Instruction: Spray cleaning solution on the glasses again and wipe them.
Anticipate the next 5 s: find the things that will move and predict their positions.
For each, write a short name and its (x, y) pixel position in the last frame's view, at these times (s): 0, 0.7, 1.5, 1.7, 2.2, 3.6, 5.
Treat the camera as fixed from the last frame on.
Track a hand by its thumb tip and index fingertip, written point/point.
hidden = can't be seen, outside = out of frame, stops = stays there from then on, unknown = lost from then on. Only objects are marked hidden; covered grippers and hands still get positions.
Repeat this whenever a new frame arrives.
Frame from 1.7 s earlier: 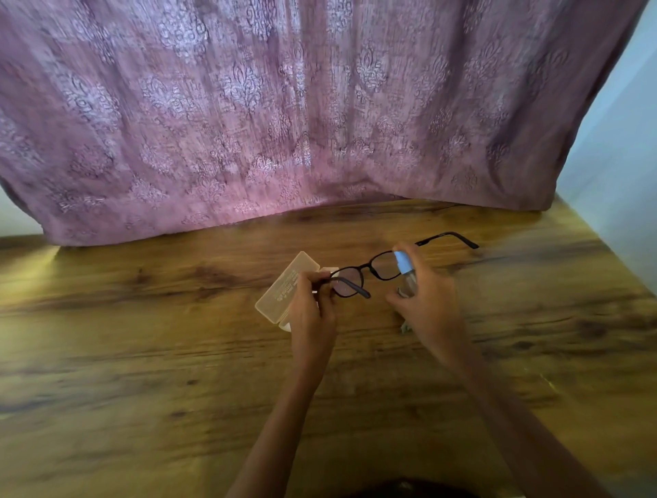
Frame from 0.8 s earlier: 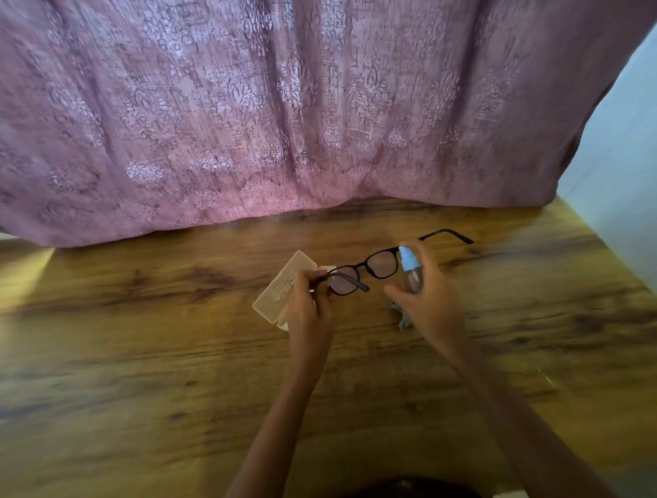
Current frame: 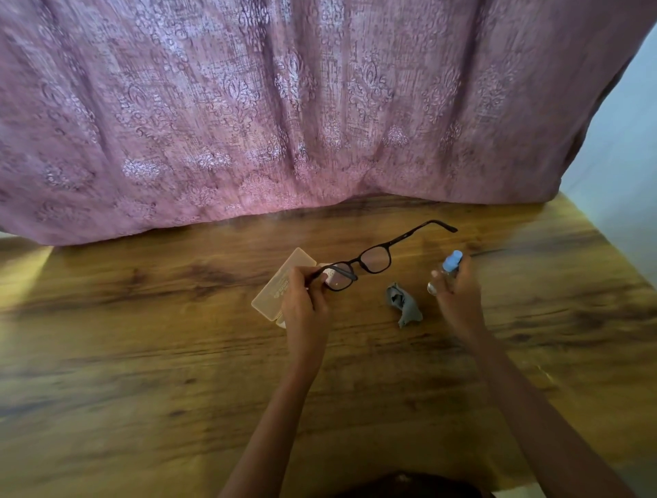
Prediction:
grey cleaning cloth: (404, 305) (404, 305) (385, 288) (373, 289) (367, 283) (352, 283) (350, 285)
left hand: (315, 280)/(320, 276) (317, 290)/(322, 275) (325, 283)/(333, 277) (327, 285)/(333, 278) (325, 279)/(334, 272) (319, 275)/(327, 269) (315, 275)/(325, 267)
right hand: (434, 272)/(442, 263) (429, 298)/(440, 303) (371, 289)/(376, 269) (376, 298)/(370, 272) (367, 298)/(360, 270) (347, 304)/(344, 270) (349, 301)/(342, 274)

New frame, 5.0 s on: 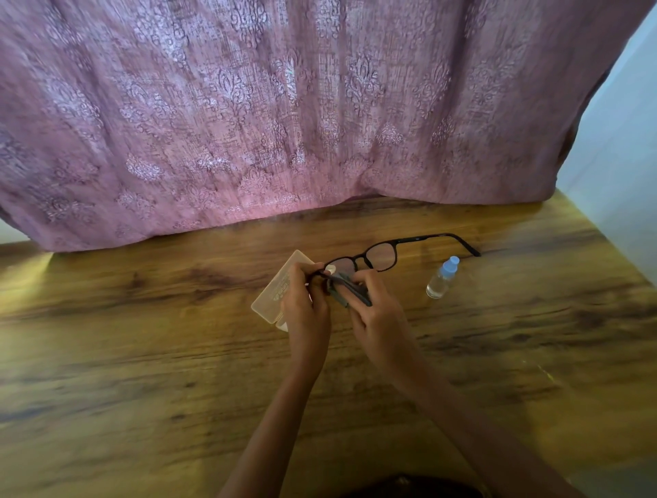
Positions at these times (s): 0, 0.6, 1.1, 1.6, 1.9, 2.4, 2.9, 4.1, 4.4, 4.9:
black-framed glasses: (360, 257) (358, 254) (360, 251) (356, 253) (352, 253) (351, 253) (354, 249) (350, 250) stops
grey cleaning cloth: (347, 287) (350, 274) (344, 273) (339, 275) (346, 278) (344, 278) (351, 269) (341, 281) stops
left hand: (314, 278)/(324, 270) (312, 274)/(325, 268) (312, 271)/(323, 262) (308, 270)/(318, 265) (303, 270)/(310, 263) (304, 271)/(317, 263) (308, 267)/(320, 257) (306, 269)/(314, 263) stops
right hand: (348, 304)/(340, 277) (351, 293)/(348, 262) (339, 293)/(341, 263) (342, 286)/(335, 264) (348, 295)/(340, 274) (348, 295)/(339, 269) (352, 285)/(346, 261) (345, 299)/(334, 273) (351, 295)/(341, 269) (349, 294)/(337, 270)

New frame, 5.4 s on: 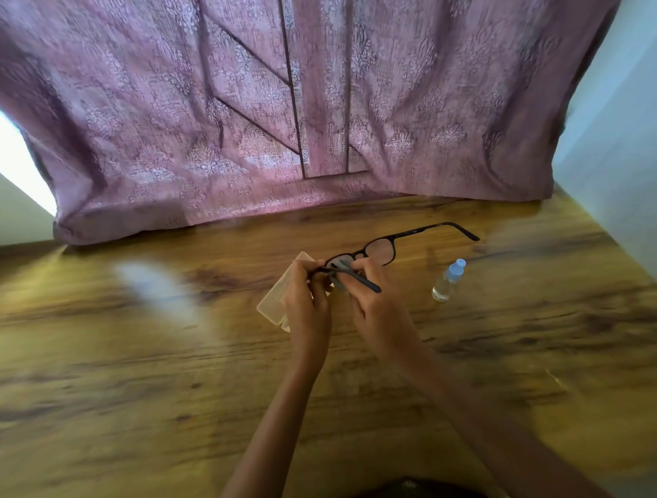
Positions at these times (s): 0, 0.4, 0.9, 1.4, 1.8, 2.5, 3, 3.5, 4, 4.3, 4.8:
black-framed glasses: (359, 253) (352, 253) (351, 252) (354, 254) (347, 255) (360, 265) (357, 280) stops
grey cleaning cloth: (343, 270) (348, 274) (345, 279) (341, 277) (358, 280) (389, 263) (378, 272) (384, 269) (378, 271) (373, 279) (378, 282)
left hand: (314, 272)/(328, 265) (307, 274)/(316, 266) (305, 274)/(312, 267) (308, 277)/(316, 269) (307, 277)/(316, 272) (323, 296)/(331, 286) (355, 273)/(364, 286) (352, 275)/(356, 292) (355, 271)/(358, 288) stops
right hand: (351, 292)/(347, 271) (357, 296)/(348, 271) (349, 298)/(342, 271) (348, 296)/(342, 270) (369, 279)/(362, 255) (392, 257)/(391, 242) (380, 265)/(377, 253) (383, 266)/(384, 251) (376, 267)/(373, 255) (370, 273)/(364, 263) (371, 275)/(366, 266)

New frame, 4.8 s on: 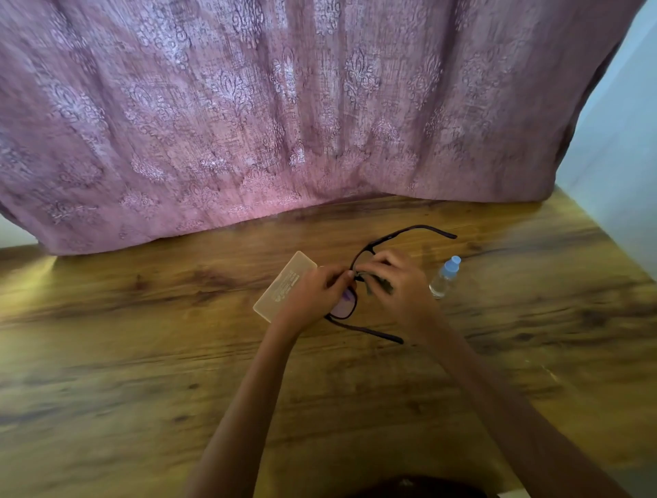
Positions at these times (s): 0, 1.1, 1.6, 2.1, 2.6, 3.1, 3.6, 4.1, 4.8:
right hand: (367, 273)/(361, 265) (375, 265)/(375, 256) (374, 274)/(371, 263) (366, 278)/(360, 270) (367, 276)/(362, 267) (372, 271)/(368, 262) (372, 267)/(368, 259) (362, 272)/(357, 266) (370, 275)/(362, 270)

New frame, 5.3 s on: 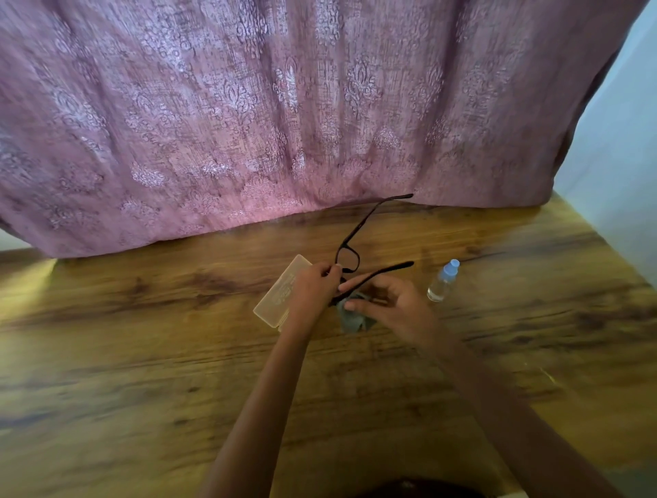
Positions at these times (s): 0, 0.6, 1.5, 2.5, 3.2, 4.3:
black-framed glasses: (345, 271) (360, 262) (356, 275) (344, 265) (343, 247) (379, 224)
grey cleaning cloth: (355, 314) (381, 268) (380, 255) (416, 241) (357, 267) (412, 228)
left hand: (338, 264)/(342, 281) (355, 257)/(359, 248) (359, 254)/(363, 262) (350, 252)/(354, 252) (344, 224)/(349, 238) (352, 257)/(361, 257)
right hand: (345, 304)/(341, 285) (389, 247)/(381, 239) (391, 241)/(386, 231) (419, 236)/(417, 223) (355, 260)/(354, 245) (409, 218)/(407, 220)

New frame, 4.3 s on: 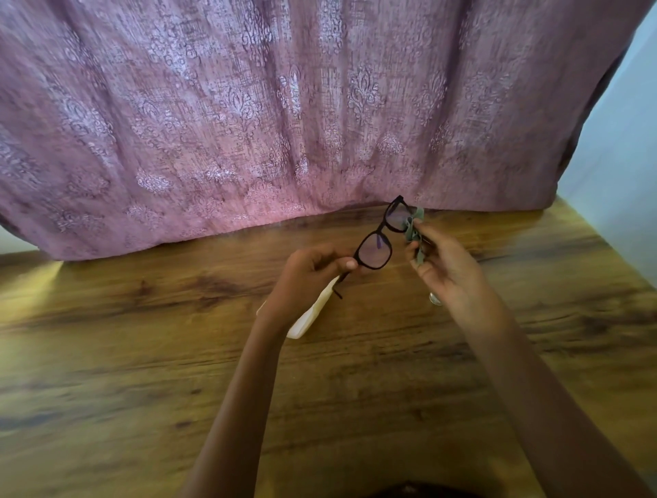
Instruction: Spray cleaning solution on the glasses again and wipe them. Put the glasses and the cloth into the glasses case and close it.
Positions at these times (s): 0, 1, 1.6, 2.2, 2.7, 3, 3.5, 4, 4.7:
black-framed glasses: (382, 228) (356, 223) (345, 193) (367, 212) (385, 263) (368, 268) (359, 282) (349, 285) (344, 291)
grey cleaning cloth: (415, 231) (360, 264) (373, 317) (384, 313) stops
left hand: (354, 260)/(364, 260) (357, 220)/(361, 229) (327, 204)/(334, 204) (321, 230)/(335, 232) (331, 262)/(346, 255) (323, 254)/(318, 233) (320, 264)/(321, 255) (315, 274)/(321, 265) (305, 294)/(324, 287)
right hand: (412, 221)/(409, 223) (353, 251)/(354, 240) (359, 314)/(361, 302) (380, 278)/(382, 279) (418, 236)/(412, 238) (407, 251)/(406, 243) (387, 266)/(386, 260) (382, 271)/(379, 268) (374, 280)/(367, 266)

